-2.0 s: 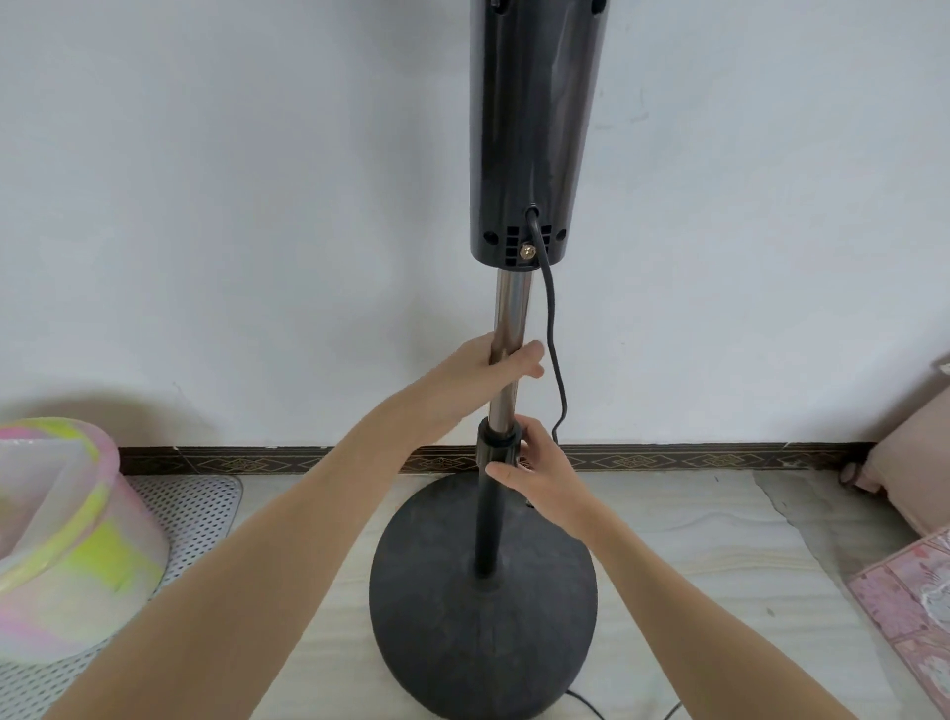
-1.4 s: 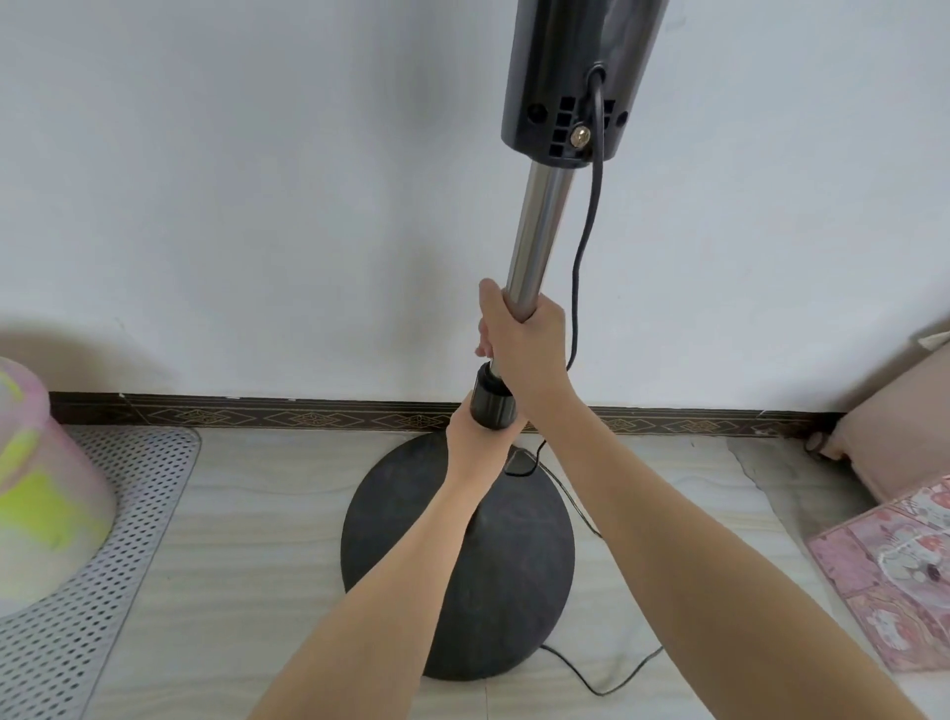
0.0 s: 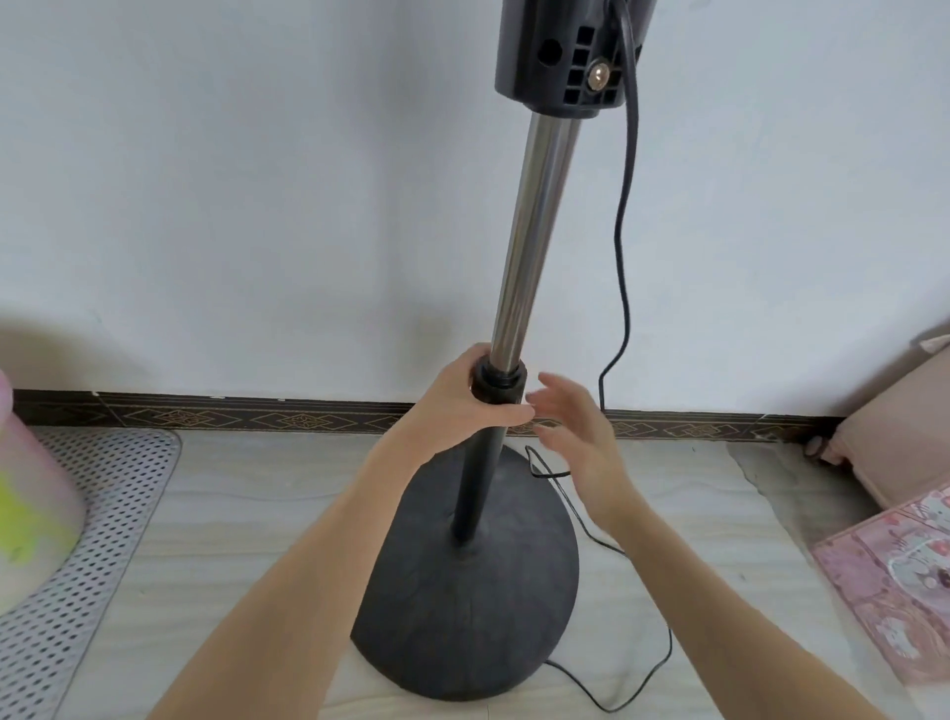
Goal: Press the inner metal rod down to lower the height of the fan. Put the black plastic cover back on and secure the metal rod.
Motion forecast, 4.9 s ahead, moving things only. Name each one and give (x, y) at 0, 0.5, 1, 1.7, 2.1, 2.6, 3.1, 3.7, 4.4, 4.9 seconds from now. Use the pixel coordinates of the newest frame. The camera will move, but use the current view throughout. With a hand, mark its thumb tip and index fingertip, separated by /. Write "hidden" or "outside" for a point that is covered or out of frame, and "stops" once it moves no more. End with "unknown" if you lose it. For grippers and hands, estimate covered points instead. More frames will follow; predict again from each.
black pedestal fan: (506, 349) (501, 357) (503, 362) (493, 364) (492, 376) (467, 418) (461, 470) (459, 475) (468, 478) (487, 417)
black power cord: (603, 401) (603, 401) (603, 401) (603, 401) (603, 401) (573, 522) (608, 572) (618, 570) (609, 570) (559, 571)
left hand: (532, 410)/(521, 364) (533, 389)/(515, 365) (545, 392)/(509, 353) (521, 406)/(516, 382) (534, 413)/(505, 384) (511, 645)/(496, 577) (524, 676)/(544, 606) (491, 698)/(516, 648) (529, 666)/(544, 614) (477, 524)/(467, 500)
right hand: (533, 428)/(531, 376) (455, 437)/(462, 426) (464, 437)/(461, 423) (457, 453)/(459, 446) (473, 497)/(478, 465) (552, 659)/(560, 642) (569, 680)/(563, 656) (608, 681)/(599, 673) (653, 679)/(644, 658) (590, 484)/(578, 462)

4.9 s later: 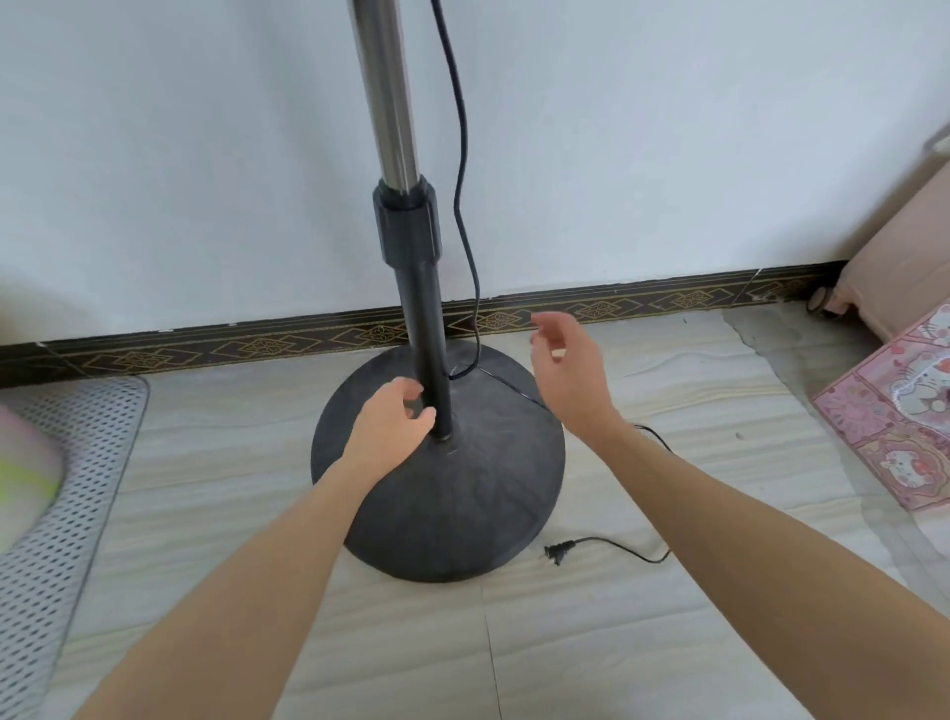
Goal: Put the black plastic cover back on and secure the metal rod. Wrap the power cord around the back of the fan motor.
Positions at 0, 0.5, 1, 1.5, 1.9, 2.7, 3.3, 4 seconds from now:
black pedestal fan: (417, 282) (398, 232) (429, 120) (466, 81) hidden hidden hidden hidden
left hand: (432, 404)/(422, 384) (432, 314)/(428, 293) (465, 295)/(431, 270) (492, 301)/(467, 275) (421, 178)/(385, 138) unknown
right hand: (540, 338)/(527, 319) (340, 158)/(378, 165) (393, 188)/(421, 219) (429, 198)/(440, 195) (542, 102)/(496, 119) unknown

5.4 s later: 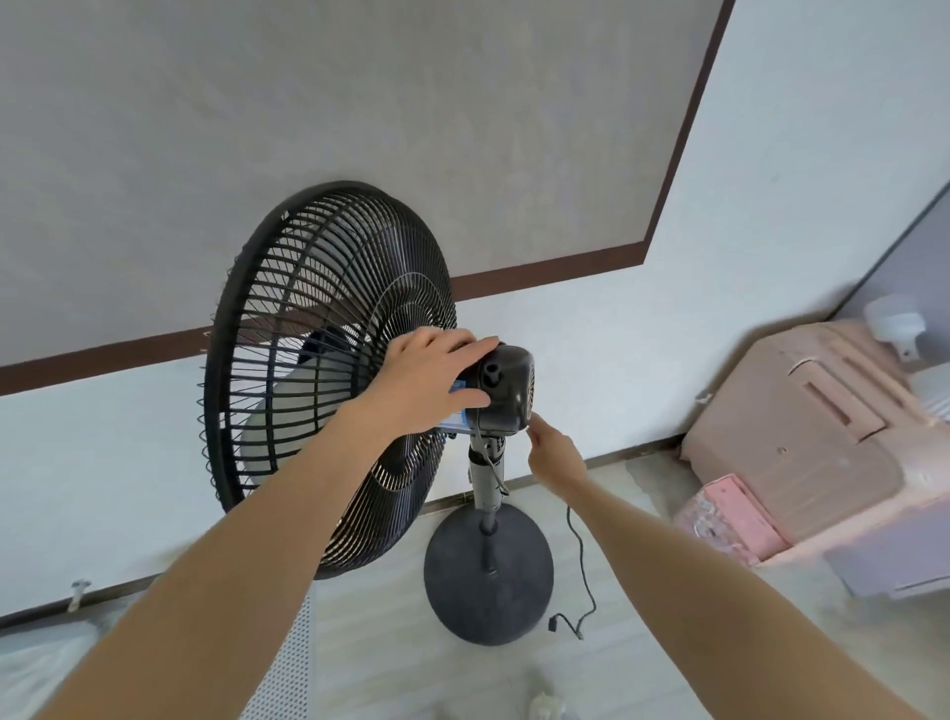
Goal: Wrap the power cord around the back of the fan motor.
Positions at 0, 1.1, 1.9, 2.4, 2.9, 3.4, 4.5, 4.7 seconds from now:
black pedestal fan: (438, 408) (456, 397) (440, 408) stops
black power cord: (570, 517) (594, 549) (583, 405) (596, 384) (538, 414) (531, 423) (526, 417) (514, 415)
left hand: (490, 387)/(497, 329) (515, 376)/(507, 320) (507, 386)/(492, 329) (477, 355)/(489, 328) (522, 404)/(498, 337) (511, 427)/(493, 344) (508, 430)/(502, 335) (501, 441)/(495, 337)
right hand: (540, 437)/(517, 410) (545, 480)/(525, 471) (492, 349)/(495, 336) (504, 310)/(509, 313) (505, 331)/(504, 345) (521, 417)/(511, 400) (513, 428)/(511, 423) (518, 427)/(513, 433)

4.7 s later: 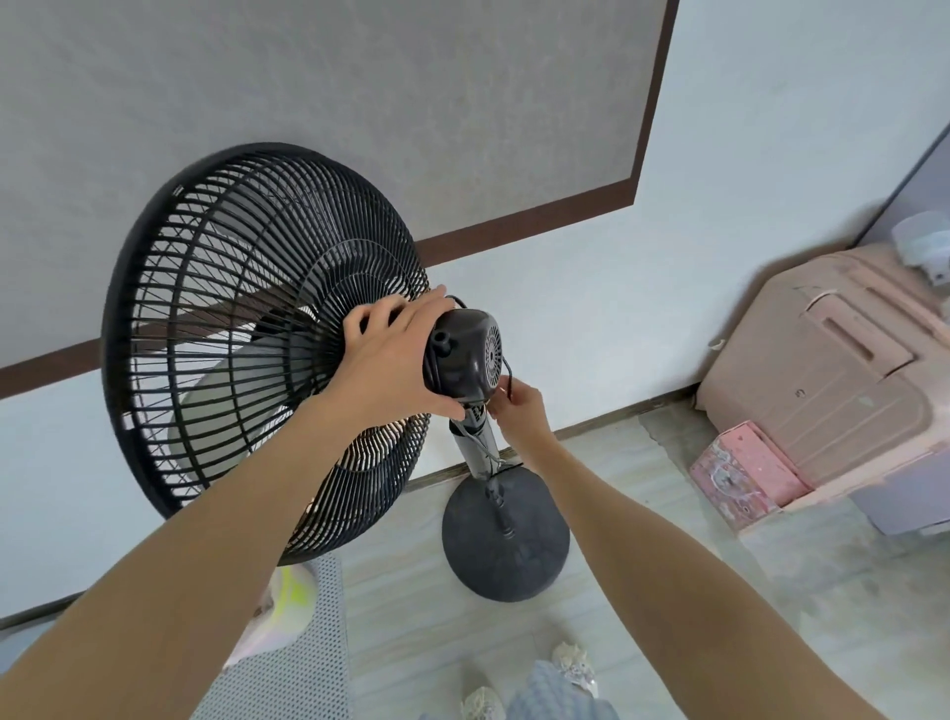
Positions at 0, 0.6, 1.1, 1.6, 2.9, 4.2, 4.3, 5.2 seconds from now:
black pedestal fan: (408, 383) (412, 383) (399, 382) (407, 379) (378, 393) stops
black power cord: (509, 380) (530, 392) (488, 431) (494, 479) (430, 423) (489, 376) (481, 350) (400, 393)
left hand: (470, 412)/(456, 301) (479, 410)/(463, 306) (469, 400)/(452, 297) (486, 393)/(457, 277) (459, 396)/(451, 284) (450, 412)/(436, 305) (449, 412)/(435, 305) (428, 395)/(430, 305)
right hand: (498, 393)/(490, 401) (561, 436)/(545, 391) (515, 499)/(507, 434) (551, 492)/(533, 495) (465, 301)/(473, 309) (524, 410)/(518, 357) (522, 392)/(517, 342) (451, 306)/(437, 315)

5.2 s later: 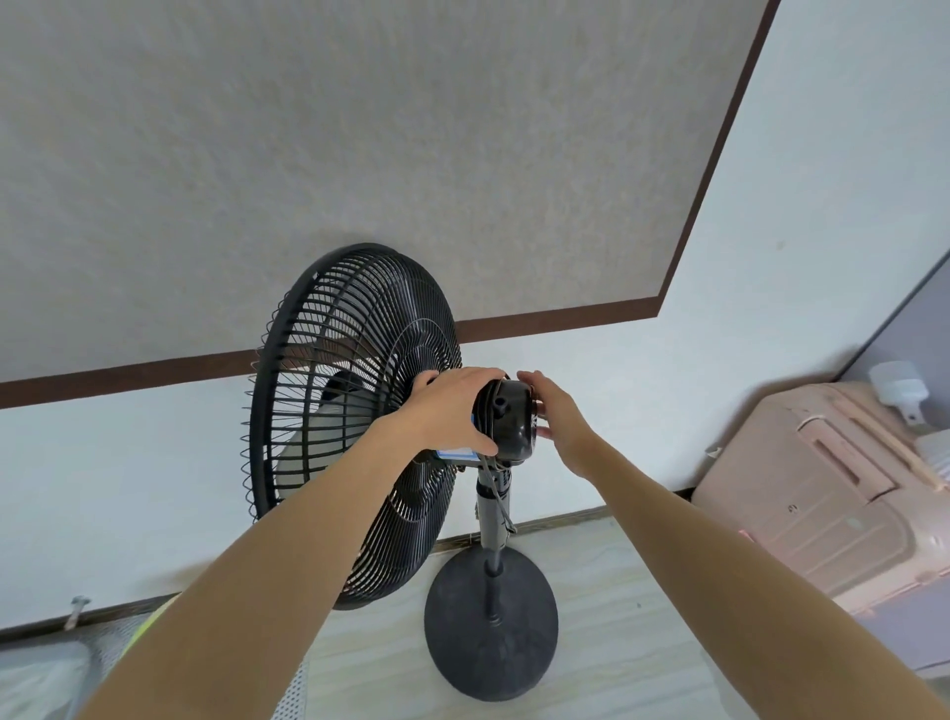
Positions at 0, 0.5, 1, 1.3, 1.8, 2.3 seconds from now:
black pedestal fan: (453, 438) (448, 436) (462, 435) (455, 433) (448, 444) (428, 443)
black power cord: (491, 438) (488, 429) (511, 426) (512, 423) (475, 419) (475, 419)
left hand: (500, 446)/(507, 372) (510, 441)/(507, 374) (524, 447)/(529, 381) (519, 437)/(522, 379) (460, 384)/(488, 353) (355, 345)/(316, 289)
right hand: (524, 376)/(507, 381) (530, 437)/(513, 425) (572, 443)/(551, 452) (572, 425)/(561, 399) (519, 403)/(520, 370) (466, 444)/(482, 384)

